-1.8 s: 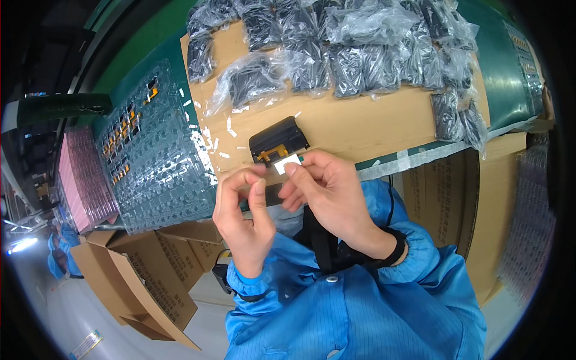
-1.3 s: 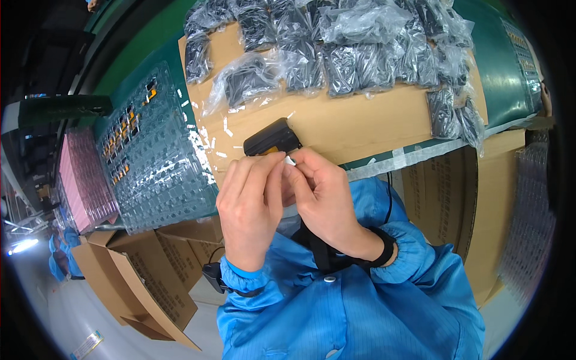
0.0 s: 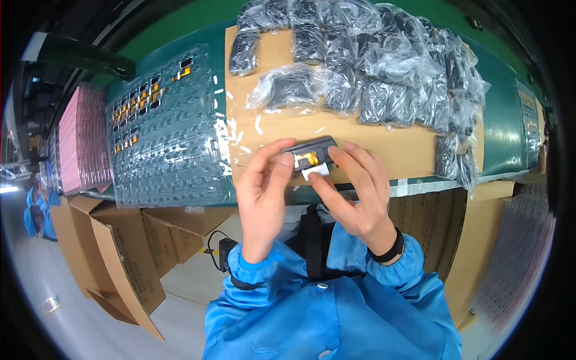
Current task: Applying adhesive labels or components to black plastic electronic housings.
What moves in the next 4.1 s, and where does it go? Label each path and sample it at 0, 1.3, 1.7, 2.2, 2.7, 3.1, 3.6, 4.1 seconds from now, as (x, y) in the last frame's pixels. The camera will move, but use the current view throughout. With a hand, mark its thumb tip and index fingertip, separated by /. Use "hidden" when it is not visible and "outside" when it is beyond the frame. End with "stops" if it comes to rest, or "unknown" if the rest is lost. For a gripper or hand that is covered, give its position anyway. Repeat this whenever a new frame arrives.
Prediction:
black plastic housing with ribbon cable: (311, 153) (329, 168) (323, 171) (339, 147) outside outside stops
small display module with orange ribbon: (314, 169) hidden (320, 187) (333, 166) hidden hidden hidden hidden
black plastic housing: (243, 52) (243, 52) (243, 52) (243, 52) (243, 52) (243, 52) (234, 35) (214, 54)
left hand: (286, 156)/(290, 142) (306, 184)/(301, 159) (305, 180)/(287, 155) (304, 173)/(286, 146) (284, 149)/(290, 138) (256, 132)/(263, 116) (223, 61)/(216, 62) (206, 66)/(197, 59)
right hand: (328, 181)/(316, 175) (328, 181)/(340, 177) (335, 176)/(332, 174) (356, 148)/(357, 147) outside (387, 39)/(374, 12) (332, 214)/(328, 190) (316, 218)/(309, 205)

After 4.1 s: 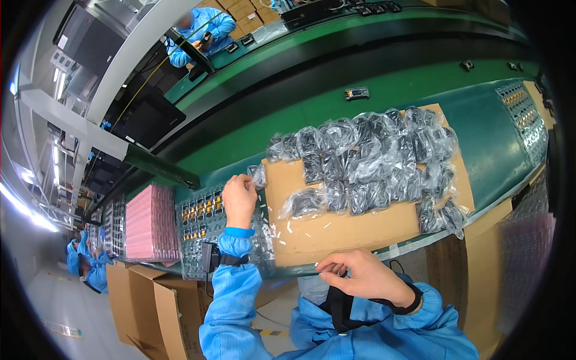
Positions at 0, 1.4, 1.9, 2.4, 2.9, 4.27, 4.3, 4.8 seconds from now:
black plastic housing: (258, 176) (312, 242) (317, 240) stops
black plastic housing: (275, 148) (286, 147) (267, 140) (291, 176) (313, 161) (317, 181) (321, 183) (321, 183)
black plastic housing: (290, 146) hidden hidden hidden hidden (277, 177) (283, 180) (268, 190)
bunch of empty clear plastic bags: hidden hidden (331, 265) (344, 231) (331, 201) (349, 231) (347, 231) (319, 234)
left hand: (254, 185)/(247, 179) (288, 159)/(285, 139) (261, 152)/(261, 146) (282, 163)/(278, 164) (275, 152)/(275, 148) (284, 185)/(273, 183) (283, 184)/(274, 184) (258, 159)/(258, 155)
right hand: (325, 276)/(321, 269) (318, 207)/(326, 206) (344, 237)/(343, 236) (314, 188)/(322, 162) (320, 154)/(318, 160) (335, 176)/(334, 171) (326, 180)/(325, 173) (279, 200)/(281, 194)

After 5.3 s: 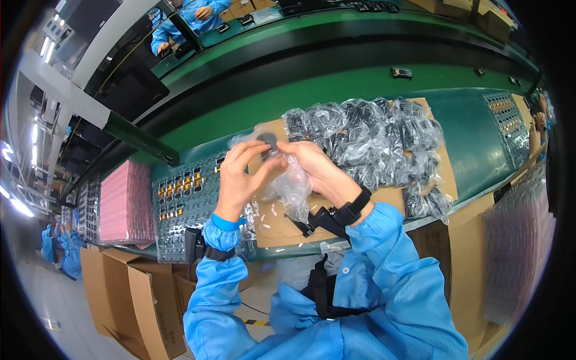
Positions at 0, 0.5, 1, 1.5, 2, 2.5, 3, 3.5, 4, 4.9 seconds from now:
black plastic housing: (266, 144) (270, 140) (266, 144) (284, 128) (279, 127) stops
black plastic housing: hidden (352, 154) (357, 151) (362, 147) (373, 135) (371, 141) stops
black plastic housing: (288, 186) (288, 186) (288, 186) (288, 186) (280, 187) (263, 156) (313, 130) (338, 135) (338, 138) (339, 144)
black plastic housing: (414, 201) hidden hidden hidden hidden hidden hidden hidden hidden (376, 192)
bunch of empty clear plastic bags: (292, 187) (337, 183) (381, 178) (380, 175) (389, 142) (341, 190) (358, 176) (355, 123) (343, 222) (273, 221)
left hand: (270, 160)/(265, 146) (261, 126)/(257, 127) (262, 109)/(256, 113) (233, 94)/(234, 106) (272, 180)/(265, 173) (248, 135)/(253, 148) (271, 116)/(267, 137) (278, 120)/(272, 135) (304, 141)/(331, 129) (306, 228)/(274, 203)
right hand: (279, 144)/(276, 156) (359, 163)/(358, 150) (369, 129)/(371, 132) (364, 137)/(360, 133) (377, 84)/(377, 84) (315, 159)/(318, 142) (335, 136)/(341, 136) (333, 88)/(347, 87) (311, 137)/(323, 136) (385, 201)/(384, 196)

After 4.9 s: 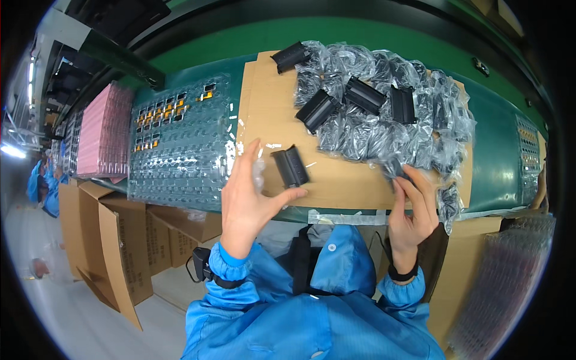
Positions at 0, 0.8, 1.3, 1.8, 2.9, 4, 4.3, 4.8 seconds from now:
black plastic housing: (394, 169) (343, 174) (364, 175) (355, 165) (352, 182) stops
black plastic housing: (449, 202) (449, 202) (449, 202) (449, 202) (433, 198) (452, 153) (428, 107) (413, 107)
bunch of empty clear plastic bags: (258, 171) (291, 163) (347, 187) (318, 192) (423, 190) (398, 147) (380, 157) (370, 239)
left hand: (297, 188)/(264, 148) (308, 154)/(294, 142) (350, 186)/(355, 158) (332, 182)/(337, 166) (434, 190)/(439, 182) (429, 148)/(415, 143) (414, 158)/(397, 145) (362, 160)/(390, 152)
right hand: (399, 182)/(401, 177) (365, 152)/(367, 147) (404, 155)/(405, 146) (476, 218)/(488, 203) (436, 198)/(446, 186) (451, 176)/(453, 165) (462, 113)/(464, 104) (368, 175)/(380, 171)

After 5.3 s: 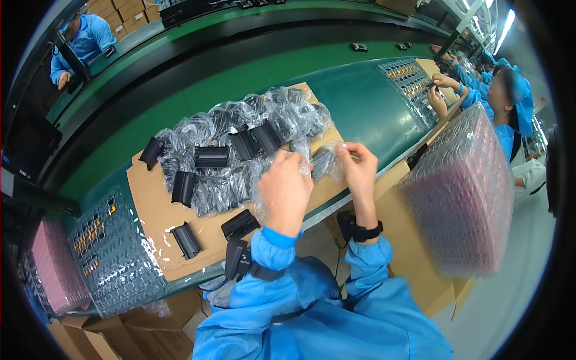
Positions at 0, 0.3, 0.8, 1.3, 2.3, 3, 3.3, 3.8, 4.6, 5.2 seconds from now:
black plastic housing: (239, 225) (239, 225) (239, 225) (239, 225) (239, 225) (239, 225) (242, 225) (248, 212) stops
black plastic housing: (325, 162) (342, 156) (319, 154) (347, 150) hidden (334, 150) stops
black plastic housing: (301, 150) (301, 167) (289, 168) hidden hidden (290, 149) stops
bunch of empty clear plastic bags: (263, 184) (286, 155) (267, 207) (304, 145) (283, 197) (149, 311) (149, 311) hidden hidden hidden
small display module with orange ribbon: hidden hidden hidden hidden hidden hidden (93, 262) (94, 256) (95, 247) (171, 273)
left hand: (310, 166)/(299, 161) (294, 148)/(278, 147) (313, 188)/(310, 178) (311, 142)/(308, 136) (288, 214)/(268, 168) (136, 318)/(134, 315) (114, 317)/(111, 313) (97, 241)/(95, 243) (97, 243)/(92, 245) (175, 288)/(174, 289)
right hand: (338, 149)/(342, 146) (354, 128)/(352, 135) (331, 147)/(333, 136) (341, 140)/(341, 139) (307, 164)/(299, 146) (239, 280)/(232, 271) (262, 234)/(245, 221) (217, 249)/(202, 242) (192, 269)/(182, 264) (169, 262)/(169, 267)

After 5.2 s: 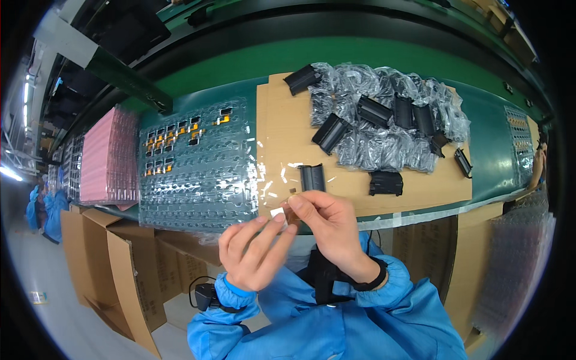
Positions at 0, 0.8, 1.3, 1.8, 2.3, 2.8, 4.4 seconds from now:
black plastic housing: (312, 179) (312, 179) (312, 179) (308, 183) (330, 217) (328, 197) (367, 192)
small display module with orange ribbon: (284, 213) (314, 228) (333, 239) (349, 218) (349, 222) (348, 226) (361, 231)
left hand: (279, 231)/(282, 233) (304, 222)/(304, 215) (283, 191)/(277, 169) (307, 201)/(308, 181) (324, 224)/(317, 214) (320, 208)/(315, 193) (345, 214)/(346, 193)
right hand: (295, 200)/(284, 205) (315, 211)/(313, 218) (338, 234)/(333, 234) (358, 203)/(350, 206) (336, 238)/(335, 234) (350, 216)/(348, 217) (363, 213)/(360, 211)

